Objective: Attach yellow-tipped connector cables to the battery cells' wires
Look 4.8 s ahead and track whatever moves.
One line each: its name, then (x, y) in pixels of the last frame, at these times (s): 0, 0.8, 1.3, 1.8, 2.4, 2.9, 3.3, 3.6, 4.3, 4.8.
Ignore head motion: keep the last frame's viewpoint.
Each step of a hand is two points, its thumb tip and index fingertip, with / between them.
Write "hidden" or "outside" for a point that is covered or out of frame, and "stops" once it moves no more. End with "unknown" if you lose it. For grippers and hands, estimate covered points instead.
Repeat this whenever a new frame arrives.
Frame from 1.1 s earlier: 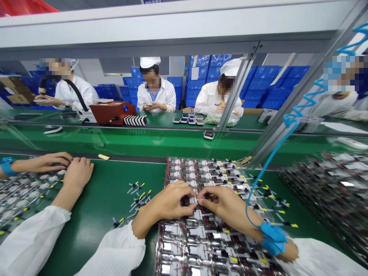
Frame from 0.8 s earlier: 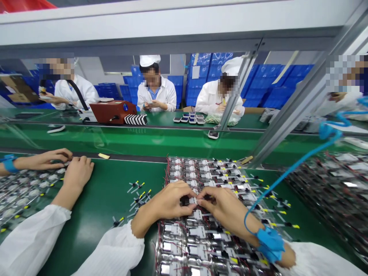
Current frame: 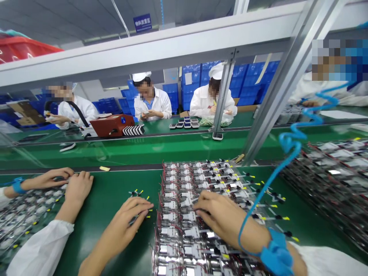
yellow-tipped connector cable: hidden hidden hidden (126, 226) (124, 226) (196, 184) (213, 181) (209, 181) (202, 187) (201, 189)
left hand: (145, 212)/(153, 208) (186, 207)/(191, 202) (188, 209)/(197, 205) (128, 222)/(131, 218) (130, 222)/(131, 225) (195, 187)/(191, 182) (183, 193)/(194, 195) (182, 193)/(193, 199) (191, 197)/(192, 188) (193, 200)/(192, 194)
right hand: (201, 213)/(196, 218) (194, 207)/(196, 209) (202, 208)/(199, 215) (223, 191)/(224, 195) (221, 186)/(220, 190) (195, 180)/(197, 187) (204, 184)/(205, 186) (204, 185)/(203, 187) (194, 191)/(192, 193) (195, 192)/(192, 195)

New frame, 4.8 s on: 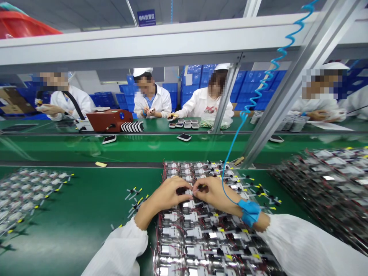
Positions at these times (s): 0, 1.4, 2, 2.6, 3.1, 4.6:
yellow-tipped connector cable: hidden hidden (117, 227) (126, 230) hidden (210, 174)
left hand: (195, 199)/(194, 193) (194, 200)/(192, 195) (188, 198)/(192, 201) (125, 234)/(130, 224) unknown
right hand: (197, 192)/(194, 194) (194, 193)/(193, 196) (235, 171)/(234, 172) (269, 172)/(267, 172) (271, 172)/(270, 172) (203, 176)/(202, 181)

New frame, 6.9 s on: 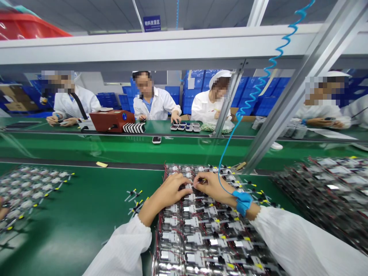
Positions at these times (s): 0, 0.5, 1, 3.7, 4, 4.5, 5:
yellow-tipped connector cable: (202, 181) (202, 181) (201, 183) hidden hidden (202, 190) (202, 190)
yellow-tipped connector cable: hidden hidden hidden (196, 176) (202, 176) (210, 173) (210, 173)
left hand: (193, 192)/(191, 186) (193, 192)/(191, 186) (193, 192)/(191, 187) (199, 183)/(199, 175) (209, 188)/(203, 174) (190, 193)/(192, 188) (184, 180)/(192, 184)
right hand: (196, 185)/(194, 187) (196, 185)/(194, 187) (196, 186)/(193, 189) (200, 183)/(196, 171) (200, 176)/(199, 175) (207, 177)/(203, 175) (203, 174)/(202, 175)

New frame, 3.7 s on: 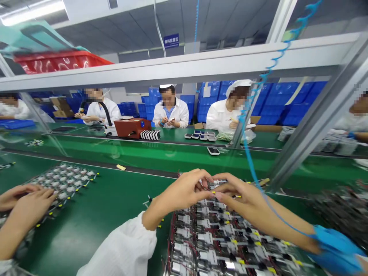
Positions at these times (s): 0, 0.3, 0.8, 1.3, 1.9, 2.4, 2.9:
yellow-tipped connector cable: (212, 186) (218, 187) (227, 185) (226, 185) (218, 186) stops
left hand: (215, 195)/(215, 186) (226, 202)/(219, 185) (204, 203)/(207, 199) (199, 190)/(207, 195) (205, 192)/(207, 191) stops
right hand: (216, 194)/(211, 181) (216, 187)/(215, 186) (223, 189)/(219, 187) (219, 186)/(218, 187) (212, 190)/(210, 192) (209, 190)/(207, 192) (209, 189)/(207, 193)

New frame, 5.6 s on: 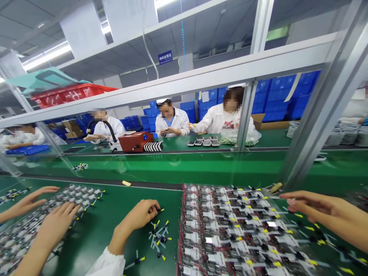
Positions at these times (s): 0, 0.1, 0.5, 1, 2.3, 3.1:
yellow-tipped connector cable: (155, 210) (158, 204) (188, 196) (221, 193) (218, 188) (217, 188)
left hand: (155, 212)/(161, 211) (158, 204)/(163, 204) (185, 196)/(193, 194) (217, 195)/(218, 194) (209, 196)/(210, 191) (210, 196)/(209, 194)

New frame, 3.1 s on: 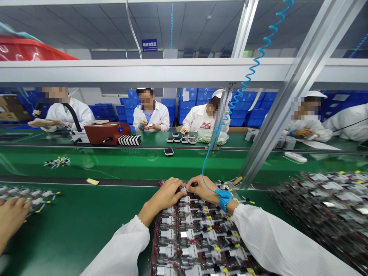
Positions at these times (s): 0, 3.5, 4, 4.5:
left hand: (186, 193)/(185, 190) (119, 232)/(124, 224) (117, 236)/(124, 228) (186, 193)/(189, 189)

